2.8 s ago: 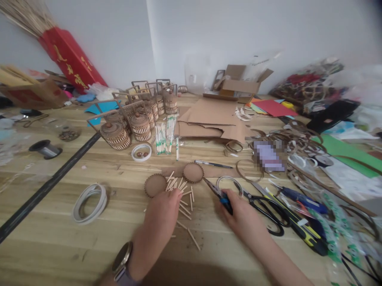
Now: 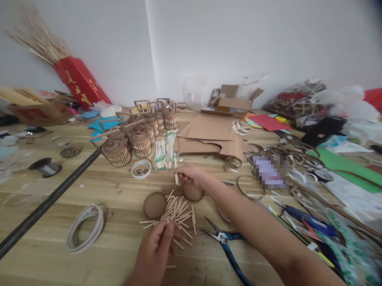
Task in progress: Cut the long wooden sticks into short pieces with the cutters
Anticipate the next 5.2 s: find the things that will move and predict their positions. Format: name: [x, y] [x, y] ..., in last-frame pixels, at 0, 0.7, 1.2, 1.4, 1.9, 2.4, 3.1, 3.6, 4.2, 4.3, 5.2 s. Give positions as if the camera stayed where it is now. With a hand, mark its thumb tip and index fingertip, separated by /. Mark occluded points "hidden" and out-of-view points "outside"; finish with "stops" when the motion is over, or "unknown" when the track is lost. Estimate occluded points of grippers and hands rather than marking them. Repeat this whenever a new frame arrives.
blue-handled cutting pliers: [227, 240] [227, 240] [227, 240] [227, 240] [227, 240] [227, 240] [227, 240] [227, 240] [227, 240] [227, 240] [240, 241]
clear plastic chopstick wrapper with green print: [176, 170] [205, 216] [217, 249] outside hidden hidden hidden hidden hidden hidden hidden
long wooden stick: hidden [204, 216] [208, 207] [177, 230] [145, 219] [184, 235] [208, 214] [205, 209] [195, 201] [191, 204] [186, 207]
long wooden stick: hidden [204, 215] [205, 206] [174, 231] [144, 222] [181, 235] [205, 215] [205, 219] stops
left hand: [172, 221]/[178, 230] [198, 249]/[196, 272] [187, 229]/[190, 234] [173, 214]/[176, 216] [127, 204]/[131, 200] [175, 210]/[175, 211] [198, 238]/[204, 234] [193, 237]/[200, 231] [203, 231]/[204, 235] [203, 227]/[202, 233] [197, 235]/[195, 238]
right hand: [173, 169]/[174, 170] [208, 184]/[204, 196] [200, 215]/[206, 236] [184, 254]/[196, 275] [285, 240]/[285, 250] [206, 269]/[202, 281] [224, 239]/[221, 244] [216, 229]/[212, 237] [199, 243]/[198, 220] [199, 254]/[196, 219] [227, 265]/[226, 221]

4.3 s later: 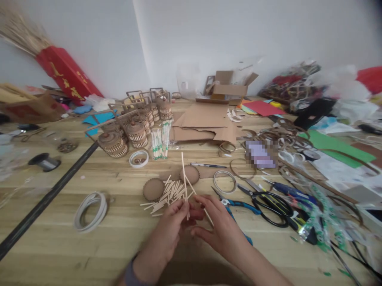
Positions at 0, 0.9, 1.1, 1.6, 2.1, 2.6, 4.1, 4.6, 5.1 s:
blue-handled cutting pliers: [228, 204] [228, 212] [228, 207] [230, 222] [216, 230] [210, 226] [209, 224] [209, 224] [215, 225]
long wooden stick: [185, 185] [181, 188] [185, 189] [189, 194] [199, 202] [204, 205] [202, 203] [202, 204] [190, 182]
short wooden stick piece: hidden [185, 217] [187, 218] [187, 221] [192, 229] [194, 231] [194, 227] [194, 227] [182, 214]
left hand: [196, 202]/[195, 209] [190, 209]/[190, 213] [194, 212]/[191, 215] [197, 213]/[196, 219] [203, 224]/[201, 230] [206, 227]/[207, 235] [205, 221]/[204, 233] [204, 220]/[204, 233] [190, 213]/[191, 225]
right hand: [194, 226]/[191, 199] [220, 234]/[219, 199] [234, 229]/[230, 201] [232, 230]/[227, 229] [230, 254]/[218, 246] [225, 251]/[213, 243] [221, 248]/[210, 241] [217, 244]/[207, 240] [225, 248]/[215, 241]

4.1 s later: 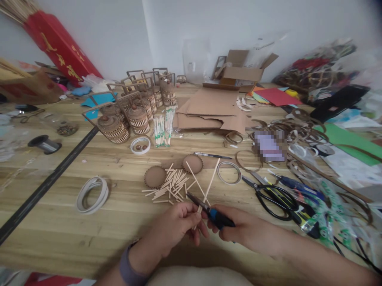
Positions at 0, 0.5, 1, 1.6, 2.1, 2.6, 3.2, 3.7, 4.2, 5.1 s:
blue-handled cutting pliers: [214, 214] [213, 214] [220, 216] [205, 195] [199, 190] [208, 198] [204, 195] [200, 198] [226, 220] [216, 218]
long wooden stick: [207, 193] [207, 194] [195, 171] [220, 185] [222, 183] [217, 189] [198, 183] [193, 177] [199, 193] [208, 202]
short wooden stick piece: [197, 216] [197, 216] [186, 202] hidden hidden hidden hidden hidden [192, 210] [197, 219]
left hand: [210, 212]/[206, 221] [208, 210]/[207, 222] [195, 203]/[194, 213] [185, 205]/[193, 207] [187, 199]/[192, 200] [202, 195]/[196, 204] [203, 197]/[199, 206] [205, 196]/[201, 197] [204, 205]/[201, 209] [212, 215]/[207, 228]
right hand: [223, 237]/[212, 229] [219, 232]/[208, 227] [227, 237]/[217, 229] [202, 196]/[205, 195] [203, 193]/[201, 192] [210, 204]/[206, 202] [198, 202]/[190, 185] [194, 209]/[192, 184] [226, 236]/[223, 233] [223, 242]/[214, 236]

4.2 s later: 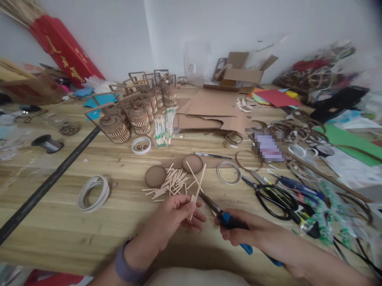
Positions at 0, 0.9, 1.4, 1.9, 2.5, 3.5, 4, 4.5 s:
blue-handled cutting pliers: [226, 218] [215, 217] [214, 216] [214, 215] [224, 207] [220, 182] [205, 193] [203, 194]
long wooden stick: [198, 191] [207, 201] [206, 200] [205, 200] [193, 178] [190, 187] [197, 202] [193, 186]
short wooden stick piece: [192, 208] [196, 217] [195, 217] [195, 215] [181, 197] [184, 191] hidden hidden
left hand: [203, 203]/[200, 208] [211, 213]/[207, 226] [209, 211]/[204, 222] [207, 207]/[203, 222] [190, 195]/[190, 208] [193, 189]/[190, 201] [209, 196]/[201, 207] [202, 193]/[198, 197]
right hand: [225, 234]/[223, 232] [222, 240]/[213, 234] [220, 238]/[210, 231] [220, 237]/[210, 231] [219, 214]/[219, 216] [211, 188]/[215, 191] [205, 200]/[194, 189] [196, 205]/[193, 179]

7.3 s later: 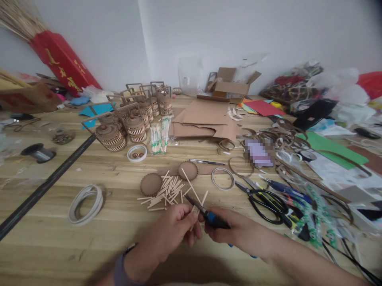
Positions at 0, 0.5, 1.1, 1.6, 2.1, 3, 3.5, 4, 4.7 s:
blue-handled cutting pliers: [211, 218] [209, 216] [203, 196] [204, 191] [197, 199] [199, 191] [209, 182] [207, 183] [204, 204]
long wooden stick: [201, 207] [200, 203] [193, 203] [192, 200] hidden hidden hidden hidden hidden
long wooden stick: [195, 192] [195, 192] [195, 192] [195, 192] [195, 192] [189, 184] [198, 180] [193, 181] [186, 181]
short wooden stick piece: [193, 213] [191, 210] hidden hidden hidden hidden [189, 189] [193, 203] [188, 203]
left hand: [206, 209]/[201, 224] [200, 205]/[196, 220] [187, 207]/[189, 218] [190, 201]/[188, 215] [202, 204]/[197, 214] [179, 193]/[180, 197] [192, 195]/[192, 198] [202, 199]/[199, 206] [196, 197]/[193, 201]
right hand: [213, 238]/[205, 231] [211, 234]/[204, 228] [200, 201]/[200, 197] [200, 196]/[203, 198] [199, 207]/[193, 197] [201, 198]/[197, 186] [200, 183]/[197, 179] [195, 185]/[197, 181] [192, 215]/[193, 197]

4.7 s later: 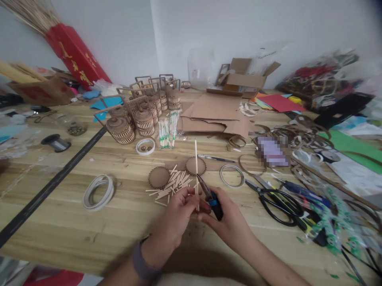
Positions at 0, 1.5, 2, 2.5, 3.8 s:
blue-handled cutting pliers: [213, 201] hidden hidden [221, 218] [217, 215]
long wooden stick: [197, 176] [214, 197] [215, 197] [215, 197] [215, 190]
short wooden stick piece: [196, 199] [203, 219] [204, 219] [204, 219] [202, 211]
left hand: [205, 194]/[201, 197] [214, 214]/[211, 223] [215, 215]/[213, 225] [216, 213]/[211, 223] [211, 206]/[208, 222]

